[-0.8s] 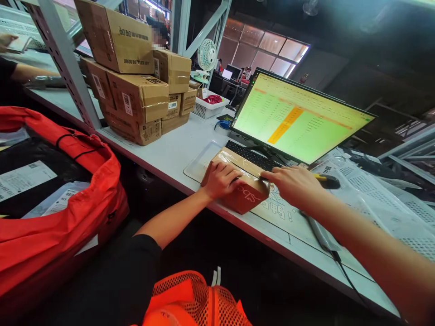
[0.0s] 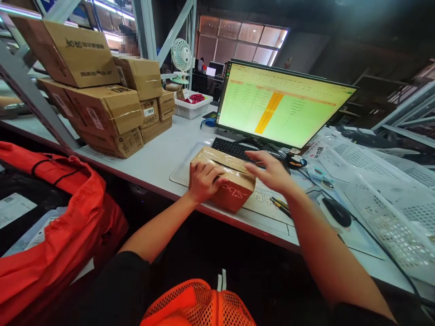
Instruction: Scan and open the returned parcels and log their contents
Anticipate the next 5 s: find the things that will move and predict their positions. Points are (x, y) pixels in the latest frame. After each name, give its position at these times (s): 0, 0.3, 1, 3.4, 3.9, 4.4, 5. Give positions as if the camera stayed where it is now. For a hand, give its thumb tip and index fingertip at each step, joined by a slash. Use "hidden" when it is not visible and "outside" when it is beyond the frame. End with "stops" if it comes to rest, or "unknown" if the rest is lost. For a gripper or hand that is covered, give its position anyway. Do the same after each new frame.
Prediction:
grey barcode scanner: (320, 211) (320, 211) (320, 211) (320, 211) (320, 211) (320, 211) (314, 197)
left hand: (226, 178)/(224, 174) (227, 177)/(225, 174) (233, 162)/(224, 163) unknown
right hand: (246, 165)/(245, 155) (229, 162)/(230, 156) (234, 151)/(236, 163) unknown

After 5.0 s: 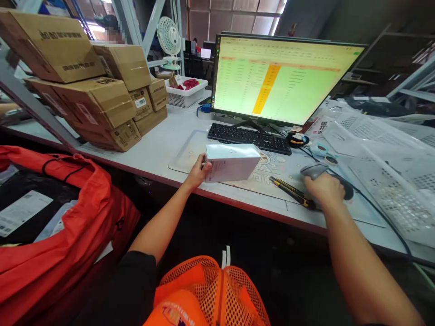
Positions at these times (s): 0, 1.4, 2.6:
grey barcode scanner: (315, 173) (298, 157) (322, 181)
left hand: (209, 162)/(212, 156) (212, 170)/(211, 158) (219, 182)/(216, 172)
right hand: (305, 176)/(319, 179) (288, 159)/(294, 153) unknown

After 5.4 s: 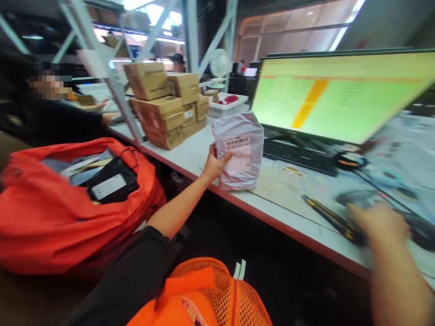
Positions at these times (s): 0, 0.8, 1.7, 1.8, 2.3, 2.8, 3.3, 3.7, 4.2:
yellow and black utility knife: (333, 220) (333, 220) (333, 220) (333, 220) (333, 220) (296, 169) (278, 181) (326, 210) hidden
grey barcode scanner: hidden (331, 169) (353, 187) stops
light grey mailer bag: (238, 151) (263, 169) (244, 172) (245, 172) (246, 172) (252, 177) (251, 178) (253, 180) (255, 183)
left hand: (232, 152)/(221, 141) (259, 181)/(246, 160) (226, 162)/(224, 157) (226, 163)/(224, 158) (227, 164)/(226, 158) (235, 186)/(230, 158) (235, 186)/(230, 159) (240, 163)/(240, 155) (255, 167)/(253, 171)

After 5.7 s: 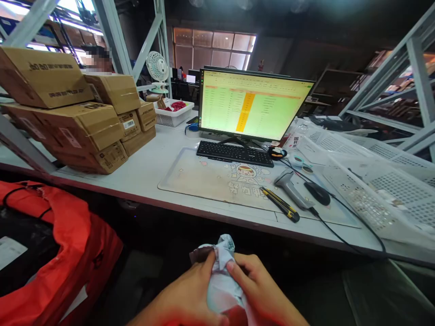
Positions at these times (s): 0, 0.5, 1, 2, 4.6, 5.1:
grey barcode scanner: (291, 188) (291, 188) (291, 188) (289, 184) (303, 190) (303, 190)
white product box: hidden (223, 238) (222, 175) (228, 180) hidden hidden
left hand: outside/(225, 254) (186, 225)/(199, 220) (204, 181)/(196, 173) (220, 200)/(203, 181) unknown

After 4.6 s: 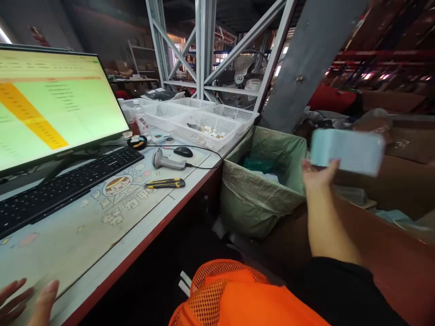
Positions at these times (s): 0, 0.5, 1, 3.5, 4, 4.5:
grey barcode scanner: (167, 161) (167, 161) hidden (113, 171) hidden hidden
right hand: (331, 152)/(315, 156) (181, 178)/(186, 183) (83, 260)/(95, 253) (137, 114)/(138, 121) unknown

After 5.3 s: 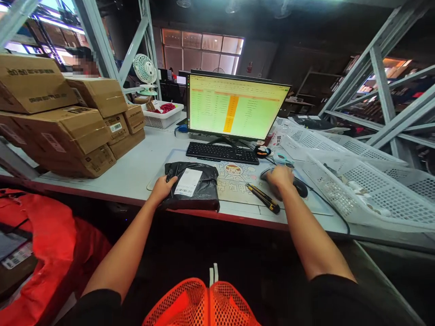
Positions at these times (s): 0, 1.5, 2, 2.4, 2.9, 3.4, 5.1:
yellow and black utility knife: (263, 198) (229, 165) (211, 180) (259, 192) (249, 199) stops
grey barcode scanner: (272, 178) hidden (254, 182) stops
black mailer bag with label: (191, 185) (196, 191) (195, 191) (197, 193) (197, 199) (196, 212) hidden
white product box: hidden hidden hidden hidden hidden (189, 192) (207, 231)
left hand: (177, 176)/(175, 181) (199, 214)/(216, 207) (198, 215)/(214, 208) (197, 186)/(201, 178) (197, 185)/(190, 191) (169, 227)/(175, 232) (181, 235)/(189, 223)
right hand: (265, 173)/(271, 169) (231, 172)/(229, 159) (228, 182)/(215, 179) (262, 195)/(262, 187) (182, 171)/(183, 166) (179, 171)/(185, 172) unknown

